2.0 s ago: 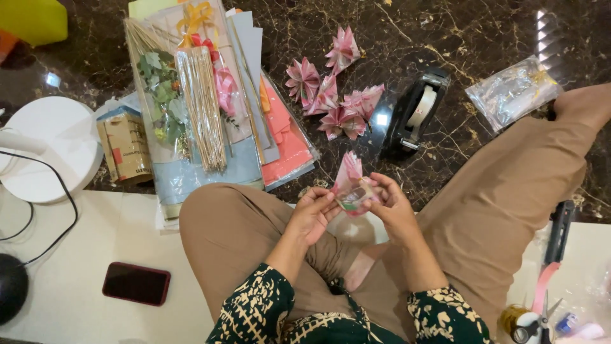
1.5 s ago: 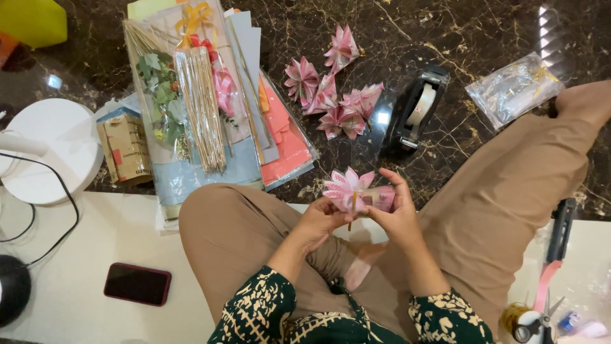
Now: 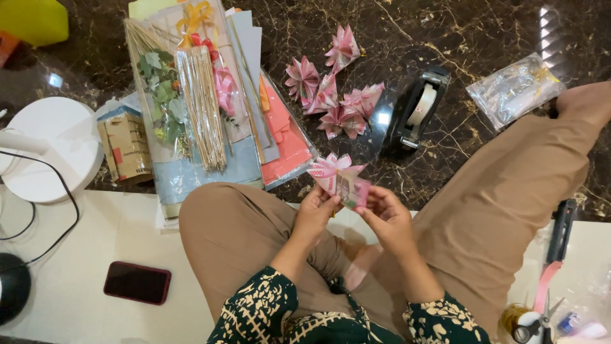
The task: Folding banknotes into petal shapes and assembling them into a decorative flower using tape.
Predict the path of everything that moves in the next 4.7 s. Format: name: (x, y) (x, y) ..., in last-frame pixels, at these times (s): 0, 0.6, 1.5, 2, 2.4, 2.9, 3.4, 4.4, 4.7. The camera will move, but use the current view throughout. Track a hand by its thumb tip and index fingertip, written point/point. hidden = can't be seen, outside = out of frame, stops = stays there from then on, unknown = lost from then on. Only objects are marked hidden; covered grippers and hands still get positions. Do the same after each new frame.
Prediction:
pink folded banknote flower: (339, 180) (338, 176) (339, 180) (368, 198) (348, 206) (345, 206) stops
left hand: (337, 198)/(330, 176) (335, 201)/(329, 175) (330, 195)/(330, 181) (318, 179)/(338, 177) (346, 204)/(340, 186) (341, 210)/(343, 188) (342, 208)/(343, 190) (344, 207)/(345, 191) (339, 197)/(344, 188)
right hand: (352, 210)/(365, 185) (346, 214)/(356, 191) (369, 200)/(372, 188) (373, 196)/(381, 191) (348, 209)/(358, 188) (352, 208)/(360, 181) (359, 204)/(349, 201) (362, 204)/(353, 202) (363, 201)/(352, 206)

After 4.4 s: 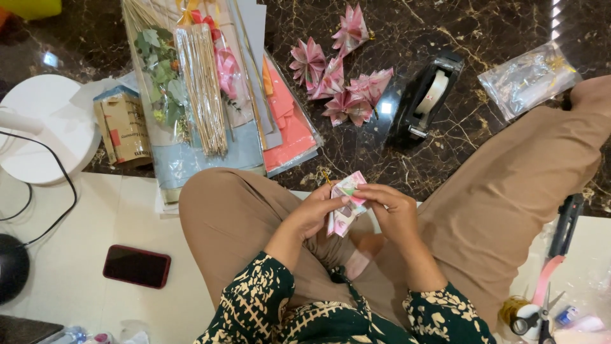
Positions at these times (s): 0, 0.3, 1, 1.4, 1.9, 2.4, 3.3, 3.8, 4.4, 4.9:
pink folded banknote flower: (346, 201) (345, 198) (344, 194) (342, 185) (343, 189) (342, 184) (340, 191) stops
left hand: (347, 201)/(348, 184) (342, 191)/(347, 182) (329, 179)/(335, 182) (324, 175)/(332, 171) (321, 175)/(332, 172) (320, 175)/(329, 172) (327, 171)/(338, 177) (322, 171)/(338, 175) (321, 174)/(333, 175) (319, 172)/(332, 174)
right hand: (365, 198)/(356, 196) (366, 196)/(355, 200) (376, 193)/(368, 188) (351, 200)/(354, 195) (350, 199)/(354, 200) (367, 195)/(360, 185) (358, 198)/(360, 189) (421, 161)/(422, 153) (417, 134)/(433, 123) (416, 137)/(439, 131)

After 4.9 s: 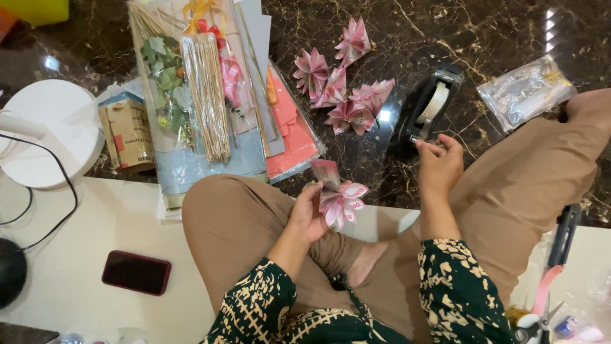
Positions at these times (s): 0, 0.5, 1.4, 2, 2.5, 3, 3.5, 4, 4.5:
piece of clear tape: hidden (422, 145) (413, 158) (365, 202) (361, 206) stops
left hand: (321, 178)/(334, 180) (323, 177)/(341, 177) (321, 178)/(333, 179) (323, 180)/(335, 172) (326, 182)/(337, 169) stops
right hand: (418, 144)/(441, 139) (414, 149)/(431, 144) (412, 165)/(421, 159) (374, 204)/(374, 196) (360, 211)/(374, 201) (359, 210)/(374, 202) (353, 215)/(367, 204) (354, 210)/(371, 201) (355, 207)/(373, 201)

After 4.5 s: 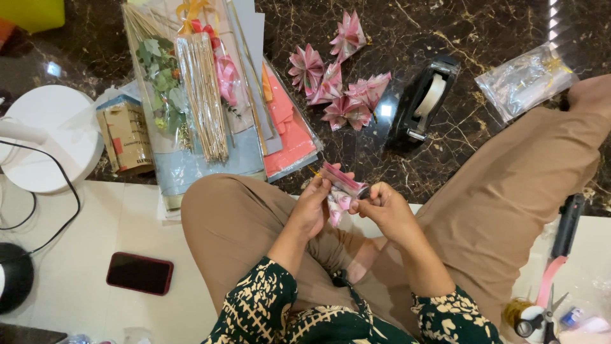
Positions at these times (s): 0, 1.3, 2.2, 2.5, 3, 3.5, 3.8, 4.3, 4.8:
left hand: (324, 180)/(335, 164) (319, 180)/(328, 161) (320, 176)/(328, 172) (318, 174)/(331, 172) (322, 172)/(328, 172) (324, 176)/(331, 179) (327, 182)/(331, 182) (324, 181)/(327, 186) (327, 182)/(331, 187)
right hand: (351, 204)/(369, 197) (371, 204)/(364, 198) (350, 208)/(351, 201) (347, 205)/(347, 198) (346, 209)/(343, 198) (346, 202)/(347, 196) (352, 200)/(356, 196) (368, 194)/(361, 187) (358, 197)/(358, 189)

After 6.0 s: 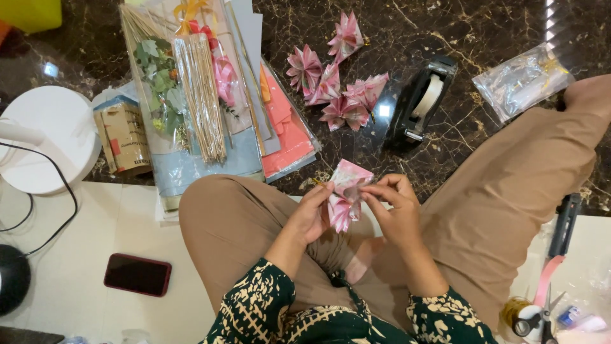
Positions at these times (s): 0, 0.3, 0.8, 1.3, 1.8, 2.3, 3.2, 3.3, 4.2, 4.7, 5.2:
left hand: (330, 184)/(333, 187) (330, 187)/(334, 188) (330, 187)/(333, 184) (337, 190)/(335, 180) (333, 188)/(337, 184) (329, 186)/(332, 184) (329, 184)/(334, 171) (328, 182)/(334, 169) (337, 197)/(347, 183) stops
right hand: (362, 195)/(362, 187) (358, 198)/(360, 190) (356, 200)/(360, 193) (357, 202)/(362, 196) (360, 199)/(363, 202) (354, 198)/(361, 199) (380, 200)/(368, 210) (386, 194)/(377, 195) (353, 209)/(361, 200) (365, 203)/(365, 197) (367, 200)/(361, 197)

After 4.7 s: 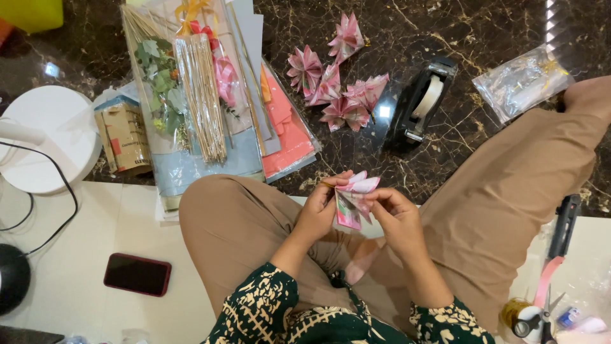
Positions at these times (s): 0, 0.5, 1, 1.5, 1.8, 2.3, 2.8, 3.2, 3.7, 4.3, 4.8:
left hand: (342, 194)/(348, 185) (342, 194)/(345, 182) (343, 195)/(346, 184) (342, 191)/(345, 178) (341, 195)/(347, 181) (342, 194)/(344, 184) (349, 211)/(347, 184) (343, 202)/(343, 189) (343, 202)/(343, 189) (346, 200)/(346, 190) (342, 193)/(343, 191)
right hand: (365, 203)/(366, 197) (367, 200)/(361, 196) (374, 195)/(368, 190) (347, 219)/(353, 192) (363, 200)/(363, 186) (356, 208)/(367, 183) (366, 198)/(374, 177) (359, 205)/(369, 188) (360, 203)/(361, 190) (366, 203)/(354, 196) (365, 200)/(352, 204)

